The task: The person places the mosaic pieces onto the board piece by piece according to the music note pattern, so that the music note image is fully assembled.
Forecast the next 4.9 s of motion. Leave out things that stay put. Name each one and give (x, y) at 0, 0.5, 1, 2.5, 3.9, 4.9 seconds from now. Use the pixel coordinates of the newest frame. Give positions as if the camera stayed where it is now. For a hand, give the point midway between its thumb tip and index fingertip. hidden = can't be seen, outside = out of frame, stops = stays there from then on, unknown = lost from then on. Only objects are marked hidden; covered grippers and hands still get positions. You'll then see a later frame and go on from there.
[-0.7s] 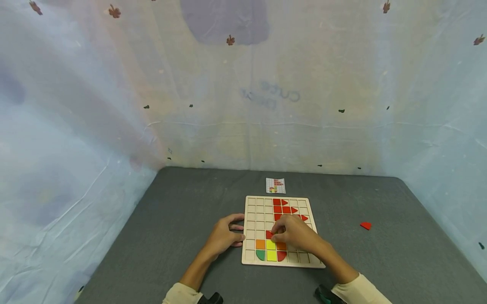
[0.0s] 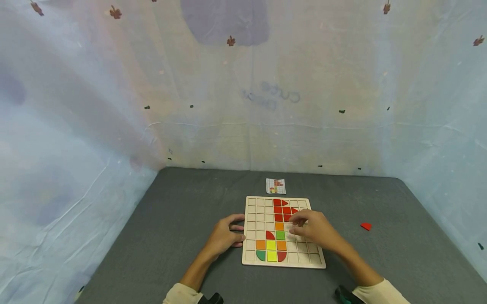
red quarter-circle mosaic piece: (367, 226) (367, 226) hidden (367, 226) (353, 224) (308, 221)
right hand: (287, 228) (312, 223) (338, 222) (367, 226) (350, 228) (307, 225)

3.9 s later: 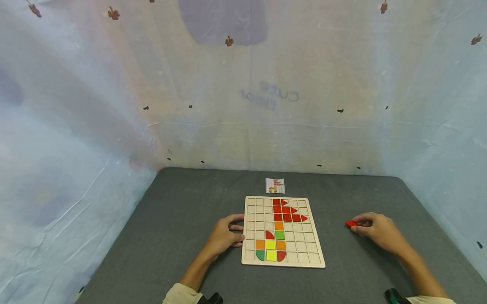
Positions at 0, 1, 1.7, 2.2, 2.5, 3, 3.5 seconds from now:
red quarter-circle mosaic piece: (352, 224) (307, 221) (285, 225) (275, 230) (270, 231) (263, 234) hidden
right hand: (350, 227) (306, 225) (284, 227) (272, 231) (267, 233) (260, 236) unknown

